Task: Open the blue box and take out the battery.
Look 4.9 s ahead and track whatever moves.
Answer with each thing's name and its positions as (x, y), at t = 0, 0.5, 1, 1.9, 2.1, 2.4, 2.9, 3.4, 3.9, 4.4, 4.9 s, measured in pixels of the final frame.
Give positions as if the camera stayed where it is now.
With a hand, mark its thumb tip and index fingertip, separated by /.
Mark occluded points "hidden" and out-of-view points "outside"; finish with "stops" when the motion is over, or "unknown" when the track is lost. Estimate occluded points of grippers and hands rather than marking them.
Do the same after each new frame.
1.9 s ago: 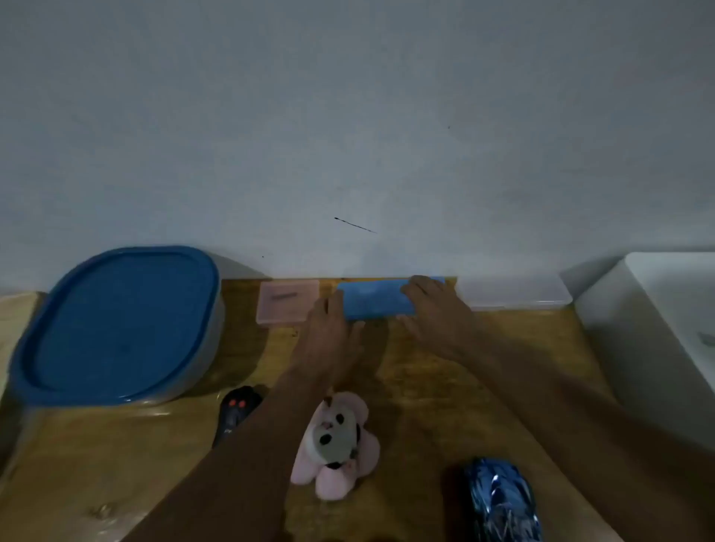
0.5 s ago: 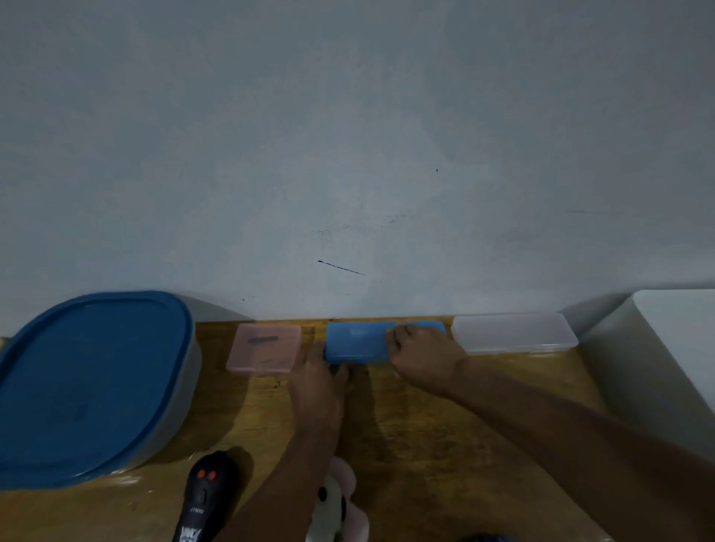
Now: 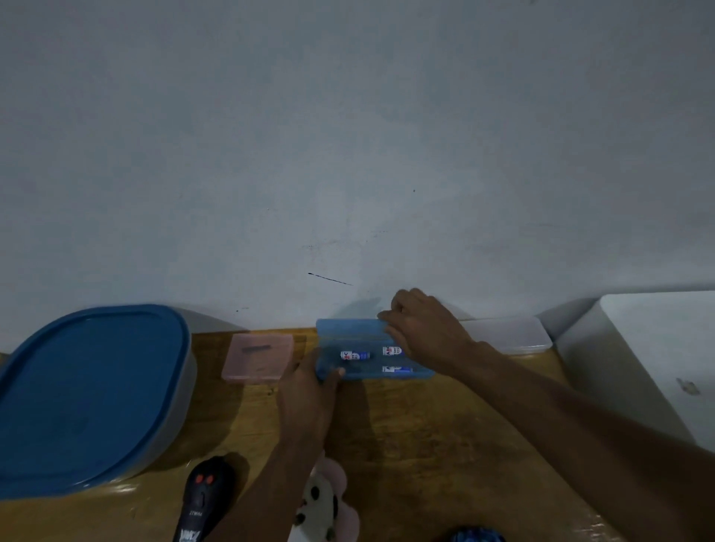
blue plastic hinged box: (375, 351) (373, 342) (373, 339) (373, 335) (372, 336) (374, 341) (380, 346) stops
three blue and white batteries: (382, 359) (359, 367) (354, 367) (353, 364) (370, 359) (381, 371) (374, 423) (363, 419) (369, 419) (381, 417) (381, 417)
left hand: (341, 363)/(329, 347) (343, 363)/(325, 346) (330, 365)/(323, 348) (332, 364)/(325, 349) (331, 364)/(326, 349) (329, 366)/(325, 353) (336, 372)/(337, 375) (328, 376)/(331, 371) (332, 378)/(331, 365) (332, 372)/(333, 355) (337, 373)/(326, 337)
right hand: (392, 331)/(390, 324) (381, 357)/(384, 350) (365, 359)/(379, 362) (348, 357)/(362, 365) (350, 355)/(367, 362) (369, 369)/(373, 364) (357, 422)/(378, 414) (349, 429)/(365, 413) (357, 436)/(361, 416) (373, 429)/(379, 408) (418, 350)/(431, 325)

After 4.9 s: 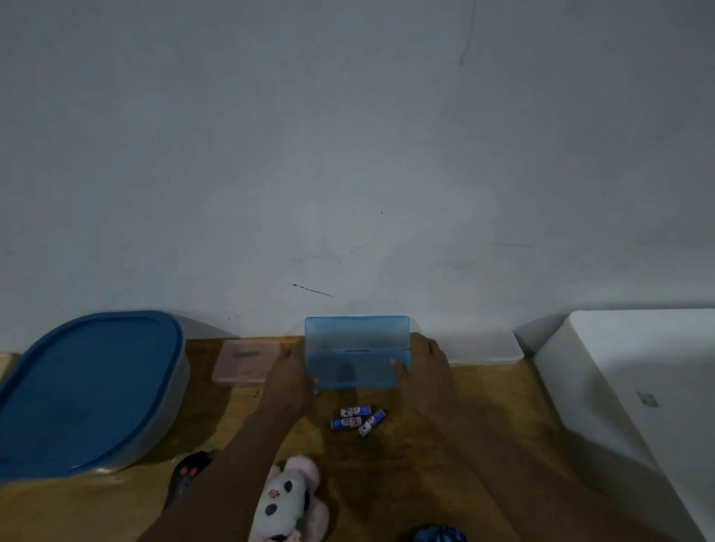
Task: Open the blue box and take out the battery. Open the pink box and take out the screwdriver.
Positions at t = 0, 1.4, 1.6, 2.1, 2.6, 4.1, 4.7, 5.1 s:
small pink hinged box: (246, 362) (246, 362) (246, 362) (246, 362) (250, 364) (254, 362) (258, 352) (256, 352)
left hand: (318, 377)/(310, 343) (309, 367)/(308, 358) (307, 363)/(303, 350) (230, 403)/(235, 385) (218, 383)/(230, 367) (226, 377)/(235, 372) (222, 376)/(234, 368) (222, 375)/(231, 365)
right hand: (393, 357)/(408, 335) (396, 368)/(396, 358) (394, 370)/(396, 349) (308, 389)/(311, 358) (261, 385)/(265, 362) (256, 329)/(271, 324) (274, 327)/(279, 343) (271, 325)/(274, 345)

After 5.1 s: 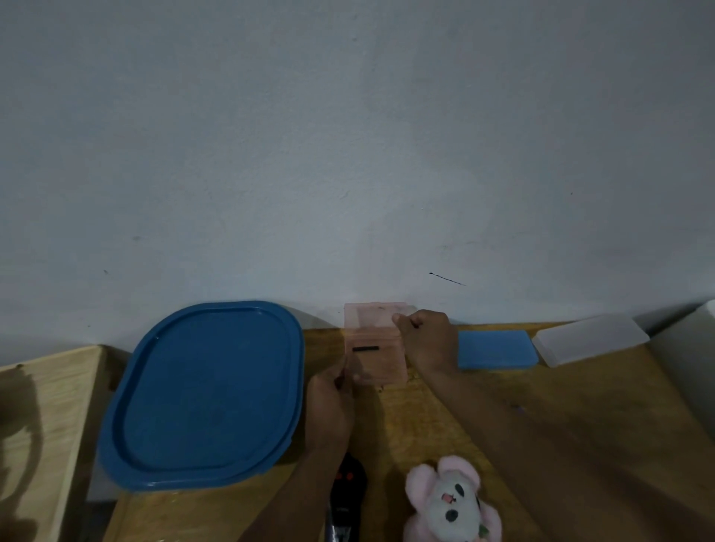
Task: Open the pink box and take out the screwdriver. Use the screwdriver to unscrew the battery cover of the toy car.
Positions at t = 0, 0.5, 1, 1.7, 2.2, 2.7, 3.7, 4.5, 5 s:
small black screwdriver: (369, 349) (364, 350) (375, 346) (608, 438) outside outside outside outside outside
blue toy car: outside outside outside outside outside (566, 526) (546, 536) (567, 499) (628, 484)
left hand: (353, 368)/(367, 358) (353, 368)/(368, 367) (352, 368)/(353, 357) (539, 468)/(516, 439) outside outside outside outside/(676, 514) outside
right hand: (397, 314)/(400, 336) (372, 351)/(369, 343) (389, 345)/(386, 337) (627, 434)/(608, 426) outside outside outside outside outside

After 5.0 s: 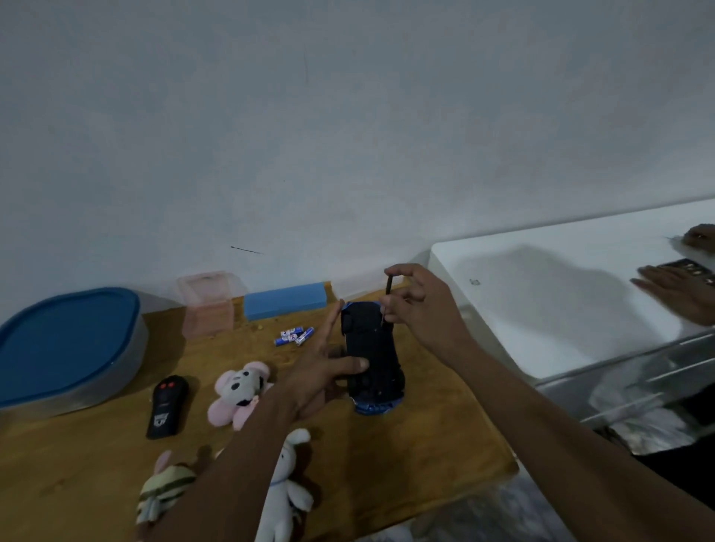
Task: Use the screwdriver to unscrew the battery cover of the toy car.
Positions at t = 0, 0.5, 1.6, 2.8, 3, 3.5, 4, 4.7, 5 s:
small black screwdriver: (388, 289) (384, 281) (390, 259) (386, 261) (388, 259) (352, 280) (353, 291) (369, 311) (380, 280)
blue toy car: (372, 358) (363, 336) (374, 320) (375, 325) (374, 324) (374, 323) (371, 333) (380, 350) (369, 338)
black battery cover: (372, 353) (365, 331) (374, 316) (374, 320) (374, 318) (373, 317) (370, 326) (380, 346) (368, 331)
left hand: (367, 372)/(349, 305) (368, 349)/(350, 287) (388, 348)/(349, 267) (384, 350)/(350, 276) (383, 350)/(349, 275) (389, 343)/(349, 273) (388, 349)/(349, 278) (395, 373)/(361, 300) (385, 361)/(343, 293)
right hand: (386, 298)/(387, 275) (382, 284)/(383, 264) (390, 261)/(393, 240) (384, 263)/(385, 248) (383, 266)/(383, 245) (374, 278)/(370, 275) (368, 305)/(359, 310) (366, 298)/(374, 293) (381, 269)/(381, 263)

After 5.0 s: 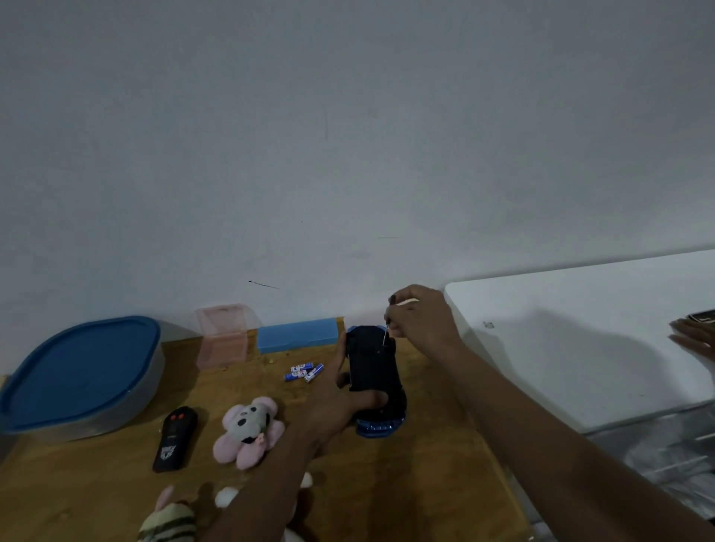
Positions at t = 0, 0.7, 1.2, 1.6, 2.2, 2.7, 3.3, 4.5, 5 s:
small black screwdriver: (388, 323) (384, 316) (382, 312) (387, 310) (389, 310) (445, 402) (478, 471) (483, 494) (483, 494)
blue toy car: (375, 381) (374, 376) (375, 377) (377, 377) (382, 378) (399, 441) (414, 472) (367, 411) (375, 420)
black battery cover: (374, 374) (373, 367) (374, 368) (376, 369) (380, 370) (397, 436) (408, 468) (367, 407) (375, 414)
left hand: (390, 407)/(352, 334) (385, 398)/(352, 329) (386, 401)/(351, 331) (390, 402)/(354, 331) (396, 404)/(358, 331) (411, 472)/(381, 392) (432, 502)/(385, 426) (373, 449)/(346, 362) (384, 462)/(352, 371)
right hand: (390, 312)/(390, 306) (386, 311)/(389, 304) (377, 316)/(385, 306) (382, 310)/(384, 305) (383, 314)/(382, 298) (438, 410)/(443, 408) (471, 476)/(483, 481) (369, 388)/(352, 372) (374, 401)/(364, 385)

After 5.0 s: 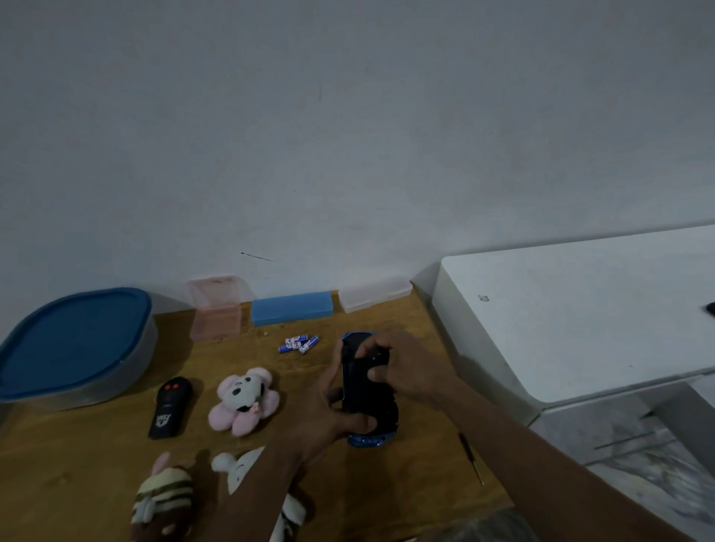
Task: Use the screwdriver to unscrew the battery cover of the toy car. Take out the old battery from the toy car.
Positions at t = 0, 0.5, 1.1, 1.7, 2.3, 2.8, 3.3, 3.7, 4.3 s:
blue toy car: (369, 389) (370, 389) (375, 402) (396, 419) (383, 394) (366, 369) (360, 369) (364, 374) (369, 374)
black battery cover: (369, 383) (371, 382) (422, 381) (439, 450) (432, 453) stops
dark blue battery: hidden hidden (373, 389) (393, 404) (380, 379) (363, 355) (355, 356) (358, 354) hidden
dark blue battery: hidden hidden (374, 398) (396, 415) (382, 388) (365, 364) (358, 364) (362, 369) (367, 368)
left hand: (378, 428)/(347, 342) (380, 429)/(348, 342) (390, 446)/(357, 360) (410, 460)/(373, 380) (396, 434)/(360, 353) (376, 406)/(346, 325) (367, 408)/(339, 327) (370, 411)/(341, 330) (378, 414)/(349, 331)
right hand: (368, 370)/(358, 355) (384, 361)/(369, 354) (441, 368)/(426, 365) (454, 428)/(438, 428) (408, 379)/(409, 388) (383, 347)/(373, 351) (368, 350)/(372, 356) (365, 346)/(372, 339) (394, 336)/(384, 339)

